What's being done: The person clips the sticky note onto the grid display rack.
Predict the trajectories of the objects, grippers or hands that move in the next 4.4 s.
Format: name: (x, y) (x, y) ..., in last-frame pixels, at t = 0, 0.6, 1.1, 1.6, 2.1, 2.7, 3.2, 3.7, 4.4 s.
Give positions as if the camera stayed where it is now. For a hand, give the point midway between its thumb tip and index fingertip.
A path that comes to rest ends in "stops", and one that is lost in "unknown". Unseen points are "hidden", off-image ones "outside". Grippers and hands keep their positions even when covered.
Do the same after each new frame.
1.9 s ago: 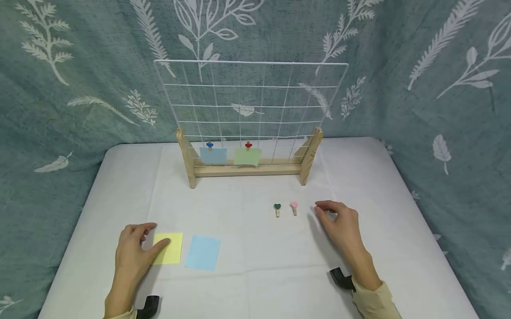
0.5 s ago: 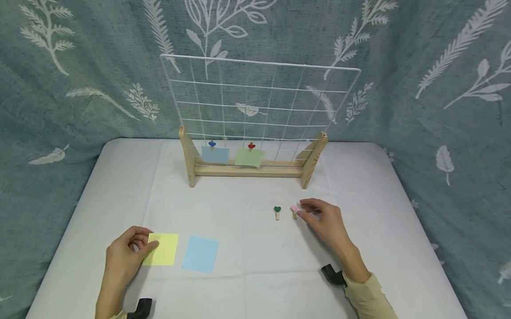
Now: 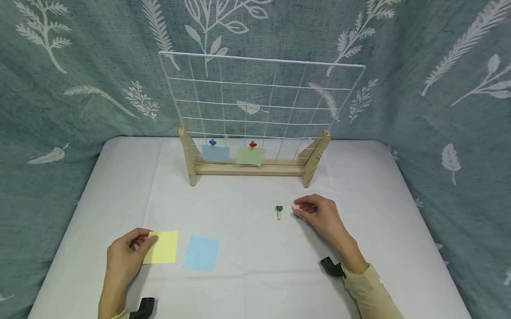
yellow sticky note: (161, 247) (161, 241) (169, 227) (198, 208) (222, 201) (241, 196) (258, 189) (266, 183) (278, 174)
pink heart clothespin: (296, 209) (298, 210) (301, 205) (304, 196) (304, 194) (301, 188) (301, 183) (298, 179) (301, 178)
left hand: (164, 232) (161, 227) (170, 215) (200, 204) (221, 199) (239, 193) (254, 185) (263, 178) (275, 171)
right hand: (300, 205) (301, 208) (305, 200) (309, 191) (309, 189) (308, 185) (308, 180) (305, 176) (306, 175)

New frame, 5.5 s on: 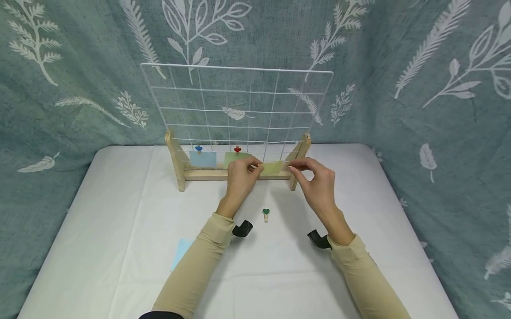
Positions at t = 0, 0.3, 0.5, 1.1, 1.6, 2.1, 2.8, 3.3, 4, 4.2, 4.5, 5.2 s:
pink heart clothespin: (291, 167) (292, 159) (289, 156) (284, 154) (281, 154) stops
left hand: (268, 165) (271, 162) (271, 160) (271, 157) (270, 157) (270, 156) (266, 153) (263, 156) (254, 164) (254, 167) (249, 171) (235, 182)
right hand: (296, 165) (298, 156) (295, 155) (290, 153) (287, 152) (285, 151) (286, 149) (284, 166) (280, 188) (280, 190) stops

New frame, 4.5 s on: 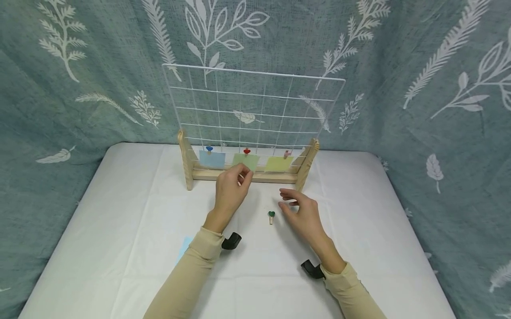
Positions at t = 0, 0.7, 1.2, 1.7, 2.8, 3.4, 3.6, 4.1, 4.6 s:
light blue sticky note: (185, 246) (185, 246) (185, 246) (185, 246) (185, 246) (185, 246) (185, 246) (185, 246) (193, 266)
left hand: (257, 173) (243, 182) (235, 189) (228, 196) (200, 211) (195, 232) (196, 239) (199, 248) (195, 245)
right hand: (285, 195) (285, 197) (284, 198) (281, 199) (282, 201) (278, 204) (277, 206) (277, 215) (277, 217)

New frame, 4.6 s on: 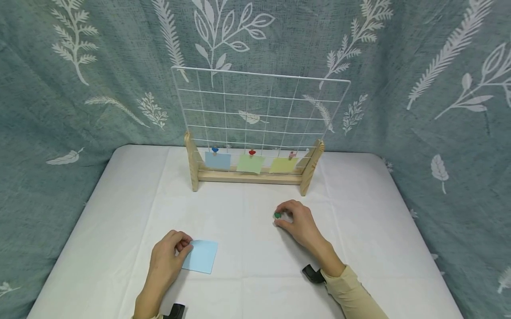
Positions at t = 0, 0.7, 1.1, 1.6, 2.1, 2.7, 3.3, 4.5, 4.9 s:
light blue sticky note: (200, 256) (201, 247) (202, 247) (203, 244) (203, 233) (206, 224) (210, 214) (225, 194) (228, 187)
green heart clothespin: (278, 216) (274, 212) (274, 215) (275, 216) (274, 213) (273, 206) (277, 197) (283, 176) (284, 171)
left hand: (200, 242) (199, 235) (198, 235) (199, 232) (198, 226) (202, 218) (207, 208) (221, 186) (224, 180)
right hand: (281, 215) (280, 211) (279, 212) (278, 215) (278, 212) (277, 204) (283, 194) (290, 175) (290, 170)

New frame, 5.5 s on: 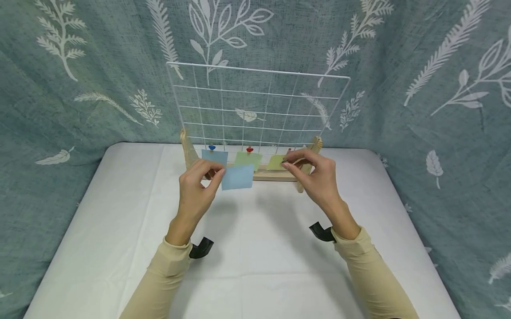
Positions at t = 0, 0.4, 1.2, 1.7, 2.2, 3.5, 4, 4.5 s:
light blue sticky note: (238, 177) (248, 170) (263, 153) (267, 142) (272, 134) (279, 129) stops
green heart clothespin: (283, 163) (282, 159) (285, 144) (288, 137) (290, 130) (291, 116) (288, 114) (284, 111)
left hand: (231, 169) (242, 161) (256, 146) (261, 135) (267, 127) (273, 121) stops
right hand: (289, 162) (289, 157) (293, 144) (296, 137) (298, 130) (299, 116) (296, 115) (291, 112)

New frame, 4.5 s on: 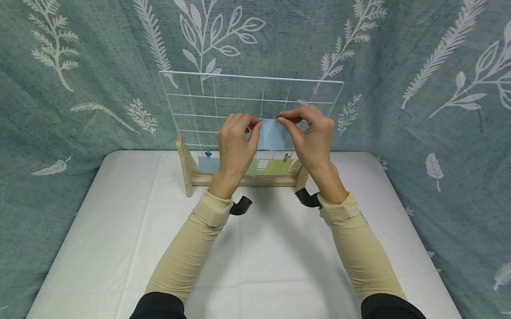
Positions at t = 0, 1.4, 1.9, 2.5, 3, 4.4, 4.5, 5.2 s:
left hand: (266, 125) (265, 127) (260, 127) (260, 140) (260, 151) (259, 177) (258, 178) (251, 186)
right hand: (285, 118) (288, 120) (290, 130) (286, 148) (282, 162) (295, 190) (298, 191) (307, 199)

